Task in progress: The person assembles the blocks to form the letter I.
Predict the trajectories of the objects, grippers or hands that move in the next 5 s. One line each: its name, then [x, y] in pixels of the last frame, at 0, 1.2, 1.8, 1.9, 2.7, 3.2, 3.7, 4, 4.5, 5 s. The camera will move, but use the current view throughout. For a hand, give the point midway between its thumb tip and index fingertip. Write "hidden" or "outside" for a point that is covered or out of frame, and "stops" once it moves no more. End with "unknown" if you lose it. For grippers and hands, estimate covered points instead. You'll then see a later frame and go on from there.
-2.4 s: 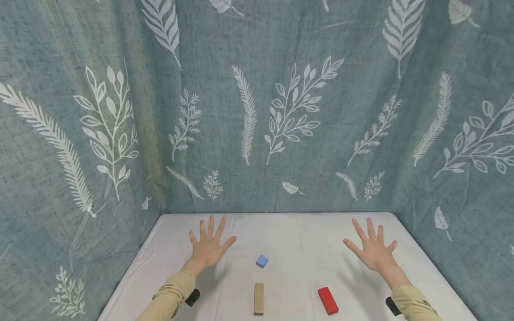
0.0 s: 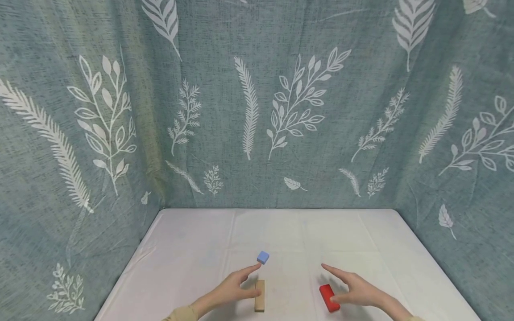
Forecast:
natural wood rectangular block: [260, 296] [260, 296] [260, 296] [260, 296] [259, 296] [259, 294] [261, 285] [263, 277] [266, 270] [268, 263]
red rectangular block: [329, 298] [329, 298] [329, 298] [329, 298] [328, 299] [328, 297] [327, 292] [328, 284] [324, 276] [316, 276]
left hand: [251, 272] [249, 289] [250, 291] [250, 291] [249, 292] [249, 289] [250, 280] [253, 270] [254, 264] [256, 258]
right hand: [312, 276] [314, 292] [316, 294] [316, 293] [316, 295] [315, 293] [315, 288] [315, 280] [311, 272] [304, 271]

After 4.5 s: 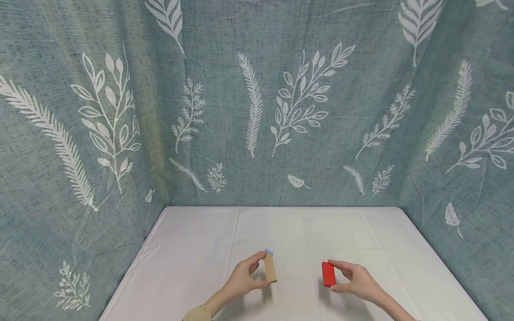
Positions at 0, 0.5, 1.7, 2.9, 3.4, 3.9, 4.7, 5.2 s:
red rectangular block: [328, 274] [320, 274] [308, 288] [302, 303] [302, 307] stops
right hand: [315, 270] [308, 269] [296, 284] [292, 299] [291, 301] stops

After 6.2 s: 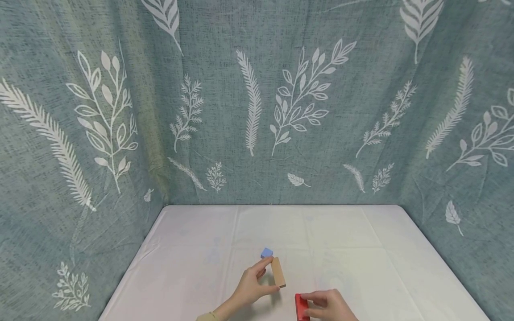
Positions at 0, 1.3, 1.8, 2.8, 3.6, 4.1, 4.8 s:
natural wood rectangular block: [278, 272] [288, 270] [293, 267] [297, 274] [298, 278] stops
left hand: [266, 268] [276, 265] [281, 263] [286, 270] [288, 274] stops

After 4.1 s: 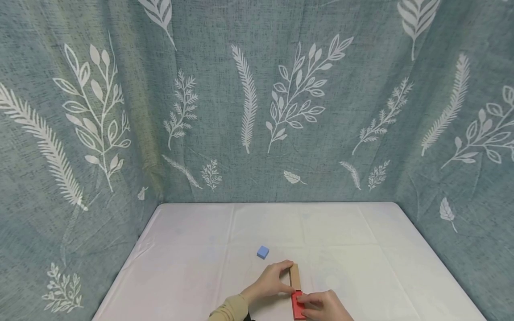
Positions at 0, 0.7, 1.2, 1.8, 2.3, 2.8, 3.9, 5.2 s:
left hand: [284, 273] [284, 274] [284, 274] [284, 274] [284, 275] [283, 275] [283, 275] [274, 248]
right hand: [287, 302] [287, 302] [287, 302] [286, 303] [286, 300] [283, 292] stops

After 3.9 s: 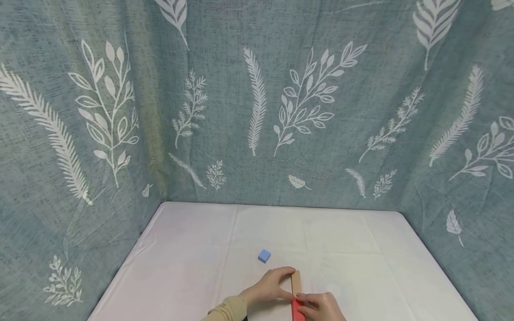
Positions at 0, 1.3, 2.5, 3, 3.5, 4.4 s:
left hand: [285, 280] [277, 252] [253, 243] [253, 249] stops

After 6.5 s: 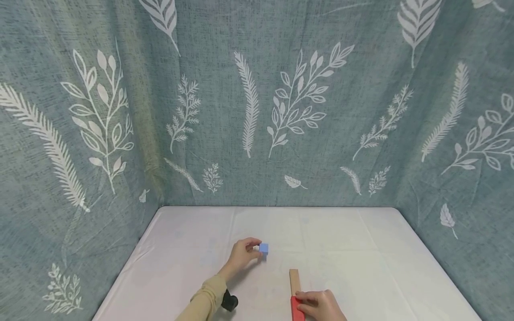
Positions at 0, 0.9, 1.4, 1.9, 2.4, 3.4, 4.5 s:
small blue square block: [263, 249] [275, 233] [286, 230] [291, 231] [291, 234] [292, 249] [292, 257]
left hand: [252, 246] [263, 229] [273, 227] [278, 229] [279, 232] [279, 246] [280, 254]

